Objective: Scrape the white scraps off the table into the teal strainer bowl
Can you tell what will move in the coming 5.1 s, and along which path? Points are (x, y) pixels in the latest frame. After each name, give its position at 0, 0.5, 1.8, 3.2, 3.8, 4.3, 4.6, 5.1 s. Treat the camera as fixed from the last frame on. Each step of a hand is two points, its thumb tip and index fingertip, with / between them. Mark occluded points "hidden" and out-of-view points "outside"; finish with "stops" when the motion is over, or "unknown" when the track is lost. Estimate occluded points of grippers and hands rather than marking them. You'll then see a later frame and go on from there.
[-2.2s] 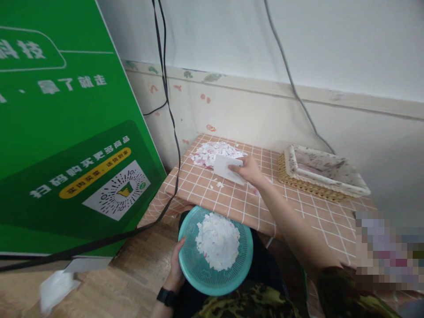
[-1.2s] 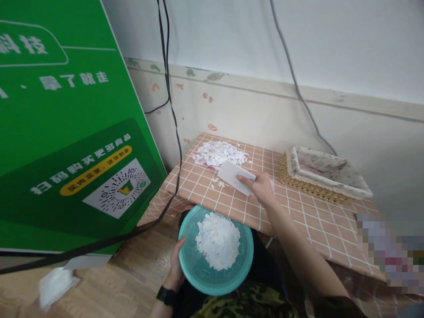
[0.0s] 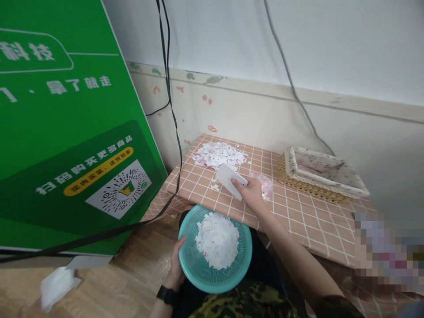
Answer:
teal strainer bowl: (215, 249) (207, 246) (214, 250) stops
white flat scraper: (231, 181) (225, 177) (243, 179) (209, 165) (216, 164) (213, 160) (211, 159) (207, 159)
left hand: (188, 238)/(191, 235) (180, 234)/(184, 232) (187, 236)/(191, 235) stops
right hand: (235, 180)/(234, 183) (229, 178)/(226, 180) (247, 180)/(246, 181) (214, 165)/(213, 166) (220, 163)/(219, 167) (216, 158)/(218, 163) (214, 157)/(217, 162) (212, 158)/(213, 160)

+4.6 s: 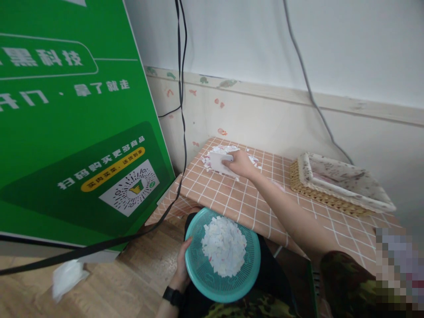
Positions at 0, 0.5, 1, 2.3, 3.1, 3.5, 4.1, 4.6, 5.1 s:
white flat scraper: (222, 163) (218, 163) (218, 162) (223, 167) (219, 165) (222, 167) (223, 167) (223, 171) (237, 184)
right hand: (225, 160)/(228, 165) (223, 161)/(224, 163) (224, 161)/(224, 161) (227, 165)/(232, 168) (223, 165)/(224, 167) (225, 167)/(226, 168) (228, 167)/(229, 168) (229, 173)/(227, 173) (242, 185)/(238, 183)

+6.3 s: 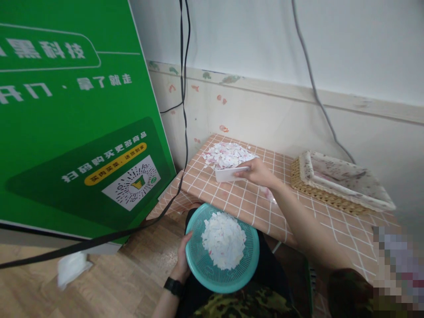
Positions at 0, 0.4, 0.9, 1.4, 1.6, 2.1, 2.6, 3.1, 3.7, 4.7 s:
white flat scraper: (231, 174) (223, 172) (235, 174) (243, 179) (244, 186) (226, 200) (237, 197) (279, 193) (260, 181) (251, 169)
right hand: (235, 175)/(233, 175) (229, 174)/(225, 174) (241, 176)/(237, 173) (250, 182)/(246, 180) (249, 188)/(245, 185) (238, 211)/(225, 200) (243, 213)/(235, 196) (284, 194)/(282, 197) (264, 183)/(259, 185) (257, 170)/(256, 173)

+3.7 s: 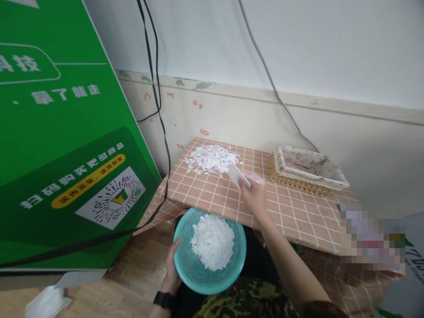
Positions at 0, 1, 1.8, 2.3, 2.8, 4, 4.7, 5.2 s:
white flat scraper: (239, 178) (231, 168) (234, 169) (236, 170) (237, 164) (234, 163) (241, 170) (244, 176)
right hand: (243, 180)/(240, 183) (236, 168)/(236, 171) unknown

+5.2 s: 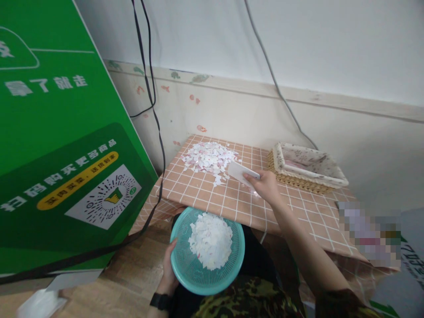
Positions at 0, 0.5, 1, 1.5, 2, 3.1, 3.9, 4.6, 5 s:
white flat scraper: (243, 174) (239, 176) (237, 179) (234, 182) (230, 181) (231, 180) (223, 187) (237, 202) (235, 201)
small clump of white scraps: (219, 179) (219, 179) (219, 179) (218, 183) (217, 187) (217, 187) (213, 191) (214, 198) (214, 202)
left hand: (178, 241)/(182, 239) (179, 241)/(182, 239) (178, 241)/(182, 238) (178, 241)/(182, 239) (178, 242)/(181, 239) (179, 240)/(182, 239) (178, 241)/(181, 240) (171, 246)/(176, 240) (171, 242)/(177, 236)
right hand: (246, 174)/(246, 179) (244, 176)/(242, 179) (242, 181)/(239, 181) (239, 184)/(237, 189) (234, 184)/(230, 184) (236, 183)/(233, 183) (229, 187)/(223, 187) (243, 204)/(237, 200) (240, 205)/(233, 201)

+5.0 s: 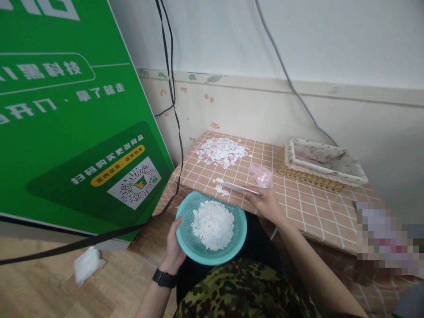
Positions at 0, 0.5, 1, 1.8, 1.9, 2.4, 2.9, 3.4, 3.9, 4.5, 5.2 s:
white flat scraper: (240, 189) (233, 192) (223, 194) (230, 168) (242, 163) (241, 160) (236, 166) (237, 166) (233, 167) stops
small clump of white scraps: (222, 189) (217, 207) hidden hidden hidden hidden hidden hidden hidden hidden hidden
right hand: (245, 192)/(239, 189) (236, 195)/(231, 191) (227, 196)/(220, 192) (236, 173)/(232, 171) (244, 165)/(244, 165) (245, 161)/(243, 161) (240, 165)/(243, 170) stops

